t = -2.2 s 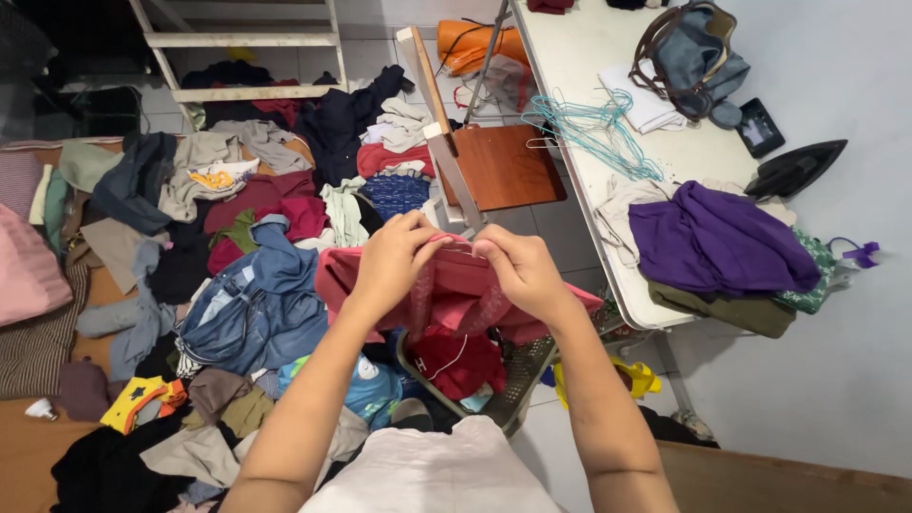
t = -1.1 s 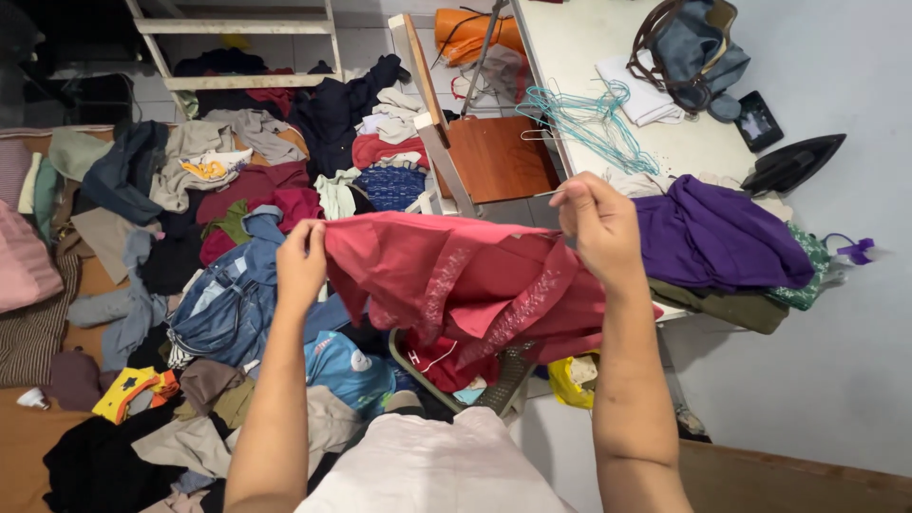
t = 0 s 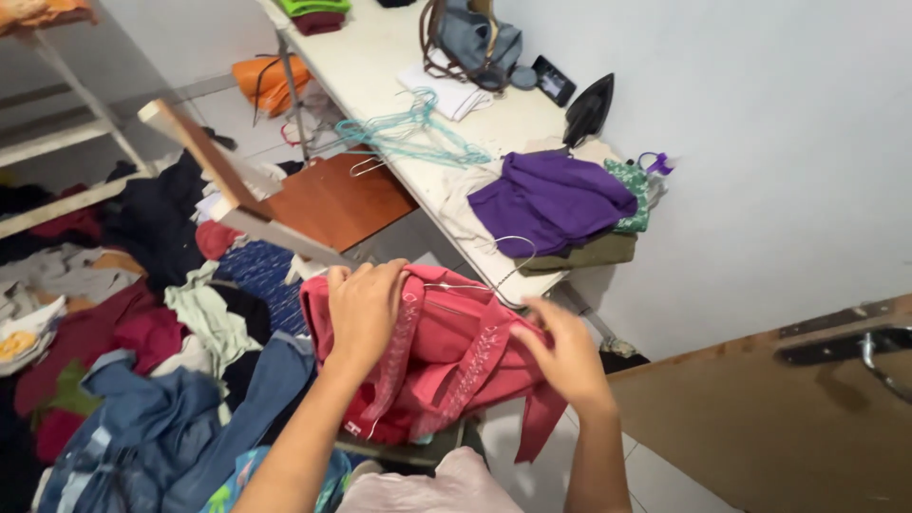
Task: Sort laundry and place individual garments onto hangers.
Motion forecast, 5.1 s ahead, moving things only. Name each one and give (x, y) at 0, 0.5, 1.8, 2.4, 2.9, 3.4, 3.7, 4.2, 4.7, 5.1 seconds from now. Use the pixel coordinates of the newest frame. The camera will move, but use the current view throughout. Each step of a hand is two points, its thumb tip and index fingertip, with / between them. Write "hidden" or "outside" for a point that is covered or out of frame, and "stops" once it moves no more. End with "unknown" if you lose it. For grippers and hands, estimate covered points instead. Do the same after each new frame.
pink embroidered blouse: (445, 349) (553, 242) (547, 210) (548, 218) (546, 214) (548, 208) stops
silver wire hanger: (493, 286) (600, 176) (578, 120) stops
left hand: (403, 272)/(403, 263) (518, 169)/(511, 166) (512, 220)/(503, 215) (501, 230)/(498, 229) (515, 229)/(511, 230) (530, 220)/(525, 220) (531, 218)/(527, 218) (530, 220)/(526, 220) (529, 221)/(526, 221) (532, 221)/(529, 211)
right hand: (517, 329)/(523, 303) (655, 240)/(654, 236) (589, 170)/(590, 164) (529, 230)/(551, 225) (540, 220)/(546, 222) (539, 217)/(537, 214) (540, 216)/(538, 215) (543, 216)/(537, 213) (540, 216)/(538, 211) (535, 220)/(536, 215)

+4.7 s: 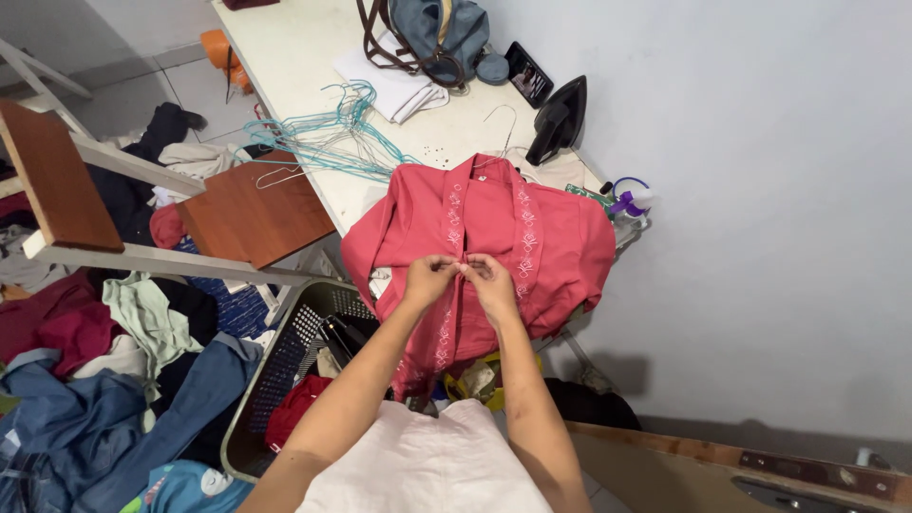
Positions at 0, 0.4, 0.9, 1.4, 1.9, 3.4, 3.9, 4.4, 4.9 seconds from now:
left hand: (459, 264)/(457, 262) (458, 267)/(455, 254) (458, 265)/(462, 255) (457, 264)/(476, 247) (463, 265)/(467, 253) (439, 300)/(440, 299) (442, 301)/(440, 294) (451, 306)/(444, 302) (458, 305)/(455, 299)
right hand: (463, 266)/(463, 257) (461, 266)/(464, 259) (463, 267)/(464, 262) (472, 266)/(473, 260) (480, 260)/(481, 256) (451, 279)/(464, 272) (450, 307)/(461, 304) (461, 307)/(466, 308) (463, 305)/(463, 306)

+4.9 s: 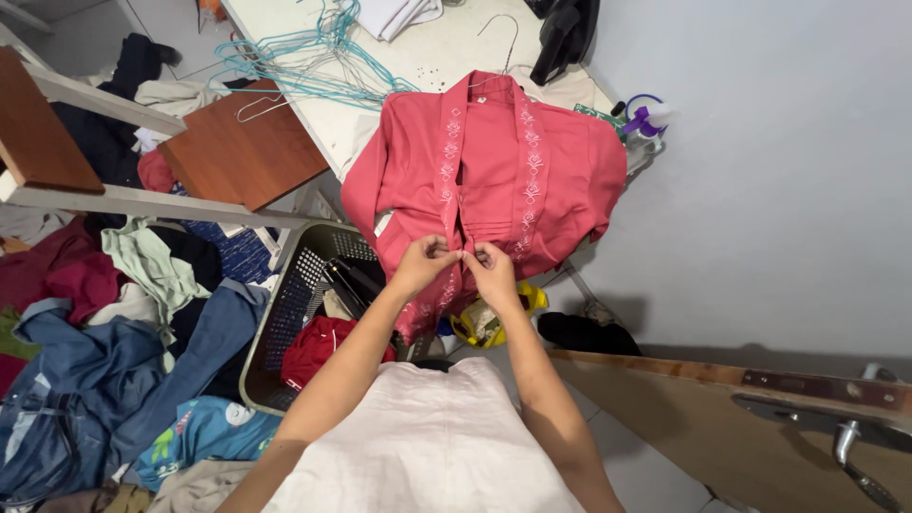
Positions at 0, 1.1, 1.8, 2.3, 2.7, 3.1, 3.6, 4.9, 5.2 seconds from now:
left hand: (458, 253)/(455, 246) (459, 253)/(449, 249) (461, 256)/(456, 255) (464, 254)/(456, 254) (463, 252)/(458, 249) (454, 249)/(451, 243) (451, 251)/(445, 250) (450, 215)/(446, 211) (449, 215)/(446, 212)
right hand: (463, 252)/(463, 254) (465, 256)/(466, 250) (464, 261)/(470, 256) (469, 257)/(476, 255) (467, 257)/(468, 260) (481, 257)/(477, 246) (471, 262)/(468, 237) (455, 214)/(457, 209) (455, 211)/(458, 215)

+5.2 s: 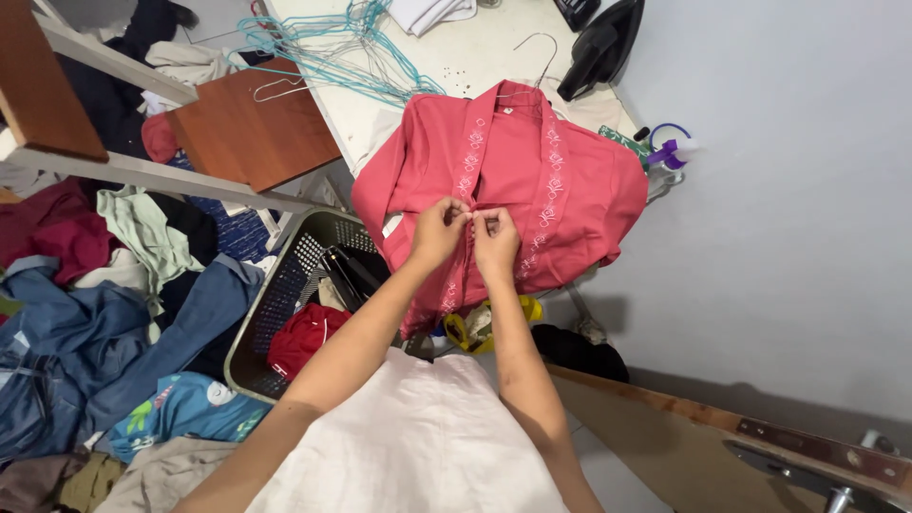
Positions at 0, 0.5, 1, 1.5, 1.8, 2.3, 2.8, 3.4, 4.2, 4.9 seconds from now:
left hand: (469, 215)/(466, 211) (472, 208)/(473, 204) (468, 212)/(473, 208) (452, 211)/(437, 198) (462, 219)/(451, 202) (466, 217)/(451, 199) (467, 219)/(451, 205) stops
right hand: (475, 211)/(478, 216) (479, 217)/(478, 207) (474, 221)/(487, 189) (472, 217)/(477, 211) (469, 215)/(478, 212) (472, 215)/(475, 211) (472, 217)/(470, 211) (473, 220)/(471, 215) (467, 223)/(471, 223) (468, 217)/(480, 220)

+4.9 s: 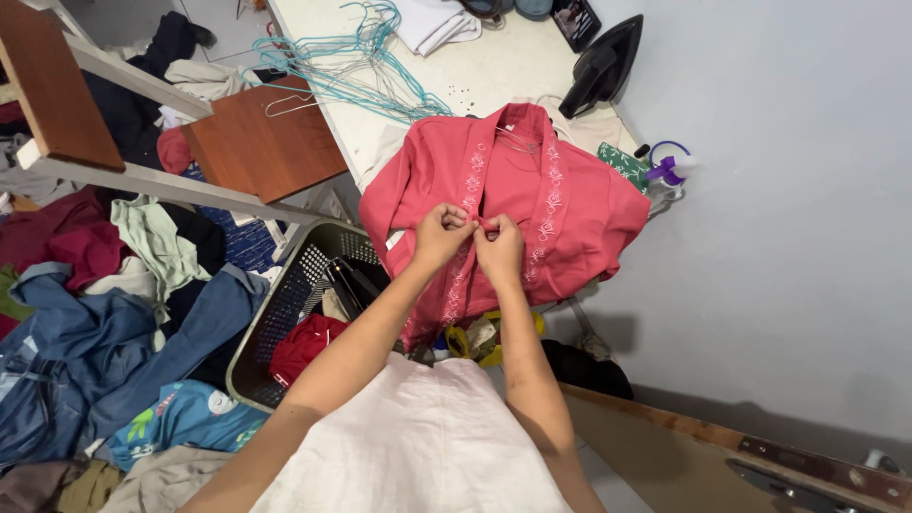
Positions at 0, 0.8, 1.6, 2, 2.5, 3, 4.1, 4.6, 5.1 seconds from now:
left hand: (475, 223)/(465, 216) (469, 216)/(462, 210) (473, 219)/(464, 213) (473, 218)/(464, 213) (471, 219)/(461, 210) (454, 267)/(440, 254) (489, 186)/(476, 191) (487, 192)/(474, 190) (486, 198)/(483, 201)
right hand: (476, 225)/(487, 228) (475, 221)/(482, 222) (479, 219)/(485, 220) (481, 218)/(482, 216) (481, 217)/(482, 211) (481, 215)/(487, 214) (518, 192)/(520, 197) (505, 191)/(506, 189) (495, 197)/(500, 196)

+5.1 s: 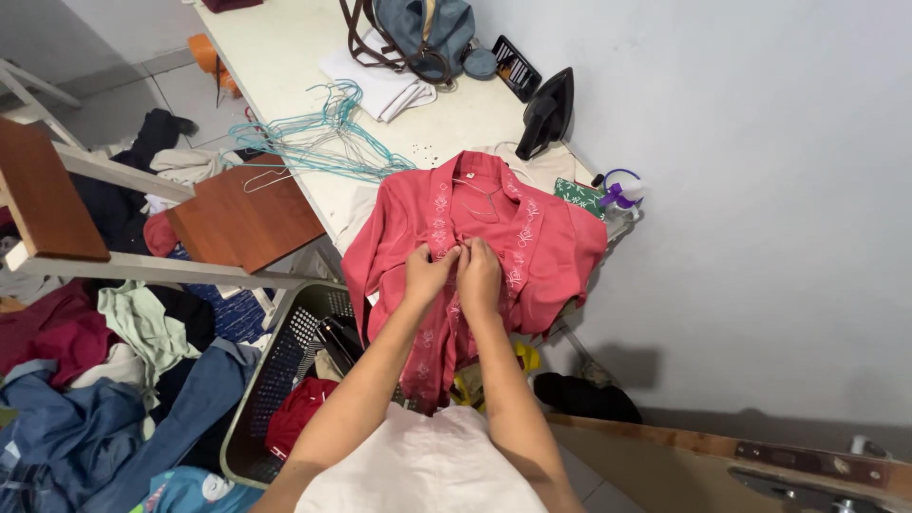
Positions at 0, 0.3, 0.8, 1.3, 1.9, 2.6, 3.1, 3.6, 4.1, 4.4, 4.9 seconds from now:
left hand: (456, 247)/(453, 250) (454, 249)/(451, 248) (447, 251)/(446, 247) (450, 257)/(448, 249) (431, 258)/(429, 254) (440, 268)/(433, 260) (449, 279)/(443, 268) (448, 279)/(440, 265) (452, 282)/(442, 271) stops
right hand: (463, 245)/(468, 244) (464, 246)/(469, 242) (463, 254)/(464, 255) (463, 255)/(467, 256) (460, 271)/(453, 258) (450, 271)/(457, 261) (457, 274)/(457, 267) stops

